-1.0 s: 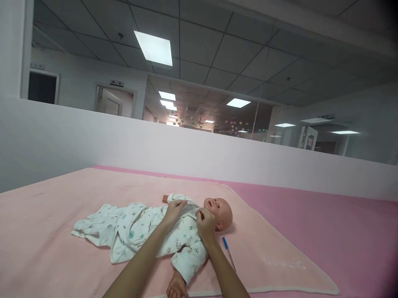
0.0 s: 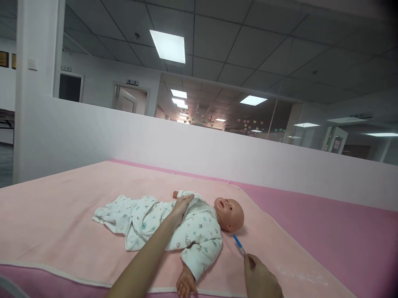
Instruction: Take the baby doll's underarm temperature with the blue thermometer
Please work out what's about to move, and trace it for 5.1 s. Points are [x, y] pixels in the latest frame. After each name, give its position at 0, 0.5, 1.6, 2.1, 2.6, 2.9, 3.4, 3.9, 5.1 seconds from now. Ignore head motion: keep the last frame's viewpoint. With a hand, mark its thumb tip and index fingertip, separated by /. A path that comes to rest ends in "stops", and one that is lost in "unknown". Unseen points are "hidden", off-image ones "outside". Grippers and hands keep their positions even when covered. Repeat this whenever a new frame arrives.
blue-tipped thermometer: [242, 249] [203, 204] hidden hidden hidden hidden hidden hidden hidden
left hand: [195, 194]/[197, 199] [194, 195]/[196, 200] [182, 200]/[185, 195] [184, 197]/[187, 191] [182, 203]/[181, 197] stops
right hand: [246, 257]/[244, 262] [206, 203]/[204, 209] [204, 207]/[199, 207] [202, 206]/[197, 205] [206, 205]/[204, 195] [207, 208]/[202, 205] [220, 200]/[217, 198] [240, 205]/[229, 204] [236, 209]/[224, 213]

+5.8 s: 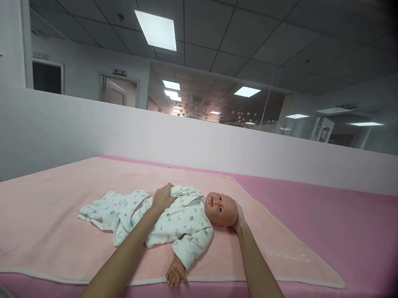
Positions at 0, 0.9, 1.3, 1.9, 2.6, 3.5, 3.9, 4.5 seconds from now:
left hand: [173, 197]/[173, 189] [173, 197]/[173, 189] [175, 197]/[168, 194] stops

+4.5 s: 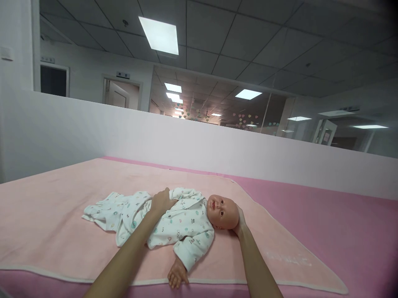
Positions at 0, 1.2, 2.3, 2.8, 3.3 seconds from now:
blue-tipped thermometer: hidden hidden hidden [207, 191] [189, 192]
left hand: [175, 199]/[168, 196] [184, 199]/[183, 189] [187, 192]/[187, 198] [190, 200]/[191, 207] [177, 186]/[181, 184]
right hand: [226, 202]/[217, 204] [239, 203]/[234, 201] [196, 199]/[192, 200] [220, 190]/[218, 189] [203, 190]/[201, 191]

